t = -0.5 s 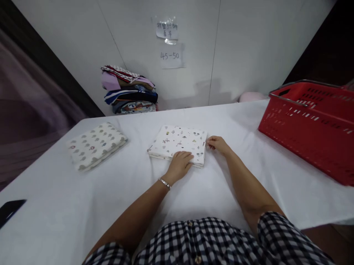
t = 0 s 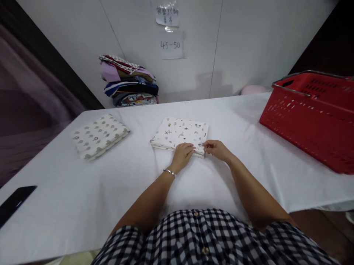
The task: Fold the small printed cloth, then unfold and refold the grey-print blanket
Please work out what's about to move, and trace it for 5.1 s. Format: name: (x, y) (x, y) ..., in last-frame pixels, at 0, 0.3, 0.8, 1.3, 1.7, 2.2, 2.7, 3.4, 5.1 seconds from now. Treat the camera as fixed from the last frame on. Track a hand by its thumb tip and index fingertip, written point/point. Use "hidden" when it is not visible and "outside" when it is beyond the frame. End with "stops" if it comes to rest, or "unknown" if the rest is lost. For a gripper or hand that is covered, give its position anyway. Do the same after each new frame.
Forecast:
left hand: (193, 151)/(196, 149) (193, 151)/(196, 148) (195, 154)/(196, 147) (195, 154)/(198, 148) (195, 152)/(198, 150) (195, 153)/(196, 150) (197, 156)/(196, 158) (192, 154)/(191, 154) (155, 145)/(154, 145)
right hand: (205, 149)/(203, 148) (206, 155)/(200, 151) (204, 151)/(200, 151) (204, 152)/(201, 152) (204, 157)/(199, 153) (203, 153)/(199, 150) (202, 154)/(198, 151) (202, 159)/(200, 159) unknown

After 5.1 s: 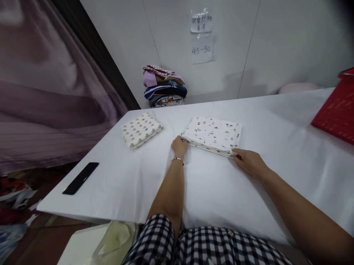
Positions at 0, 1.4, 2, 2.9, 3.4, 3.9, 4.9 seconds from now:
left hand: (185, 140)/(184, 140) (190, 137)/(190, 133) (205, 142)/(203, 143) (210, 147)/(211, 145) (207, 147)/(208, 146) stops

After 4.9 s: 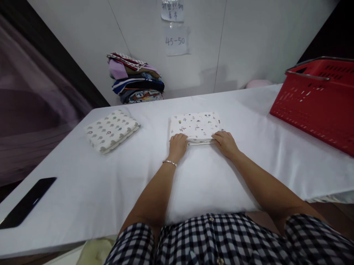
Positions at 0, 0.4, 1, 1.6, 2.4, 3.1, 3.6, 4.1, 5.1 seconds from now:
folded white cloth with small colorful prints: (196, 127) (196, 128) (195, 127) (196, 127) (195, 128) (197, 128) (197, 128) (195, 129) (204, 128)
left hand: (188, 141)/(189, 139) (191, 146)/(191, 138) (191, 144)/(190, 139) (188, 142)/(189, 140) (184, 144)/(187, 140) (183, 146)/(187, 142) (178, 147)/(182, 144) (177, 147)/(178, 143) (177, 143)/(178, 138)
right hand: (214, 140)/(211, 137) (214, 144)/(212, 137) (212, 141)/(210, 136) (213, 140)/(211, 137) (217, 140)/(212, 136) (223, 138)/(217, 135) (223, 139)/(217, 136) (201, 144)/(194, 138) (200, 154)/(196, 145)

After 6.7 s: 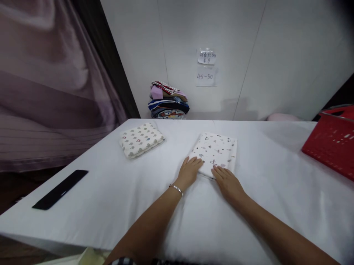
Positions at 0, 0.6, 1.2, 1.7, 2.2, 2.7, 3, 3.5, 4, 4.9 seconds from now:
folded white cloth with small colorful prints: (215, 155) (213, 154) (212, 154) (213, 156) (213, 154) (214, 154) (214, 154) (214, 155) (220, 157) (232, 162)
left hand: (194, 169)/(205, 163) (194, 170)/(204, 164) (192, 170)/(202, 164) (186, 167)/(194, 163) (192, 169)/(198, 163) (192, 168)/(199, 164) (190, 167)/(196, 162) (187, 167)/(192, 161) (210, 185)/(213, 181) (194, 164)/(194, 159)
right hand: (219, 179)/(210, 170) (215, 178)/(208, 169) (218, 179)/(210, 171) (225, 182)/(216, 174) (211, 175)/(206, 170) (220, 179)/(213, 171) (220, 178)/(213, 171) (225, 181)/(216, 172) (235, 181)/(224, 169) (272, 188)/(259, 180)

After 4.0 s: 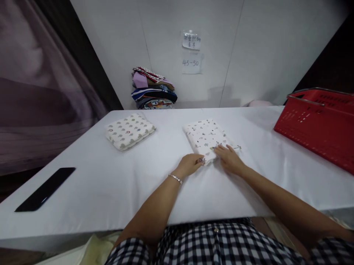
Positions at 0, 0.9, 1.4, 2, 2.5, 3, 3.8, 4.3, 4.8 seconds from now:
folded white cloth with small colorful prints: (210, 139) (221, 144) (221, 143) (221, 142) (219, 142) (218, 142) (218, 141) (217, 141) (220, 143)
left hand: (203, 163)/(206, 161) (188, 148)/(187, 144) (196, 148)/(194, 147) stops
right hand: (224, 158)/(214, 150) (252, 159)/(242, 155) (239, 157)/(236, 152) (208, 142)/(205, 141) (197, 127)/(198, 128) (198, 128)/(197, 128) (196, 130)/(199, 130) (202, 129)/(204, 125) (238, 141)/(244, 136)

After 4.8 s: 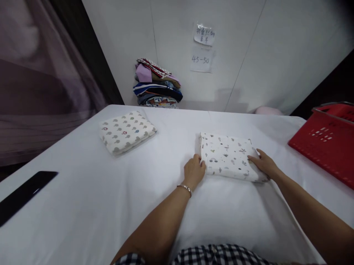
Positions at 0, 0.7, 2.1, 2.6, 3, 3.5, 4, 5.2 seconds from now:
folded white cloth with small colorful prints: (230, 156) (224, 154) (236, 152) (234, 153) stops
left hand: (202, 162)/(201, 160) (207, 165)/(210, 162) (204, 157)/(204, 157) stops
right hand: (249, 155)/(256, 149) (235, 142)/(234, 135) (219, 167)/(215, 162) (209, 161)/(208, 159) (210, 159)/(208, 157) (211, 155)/(210, 158) (209, 160)/(207, 158) (210, 158)/(208, 157)

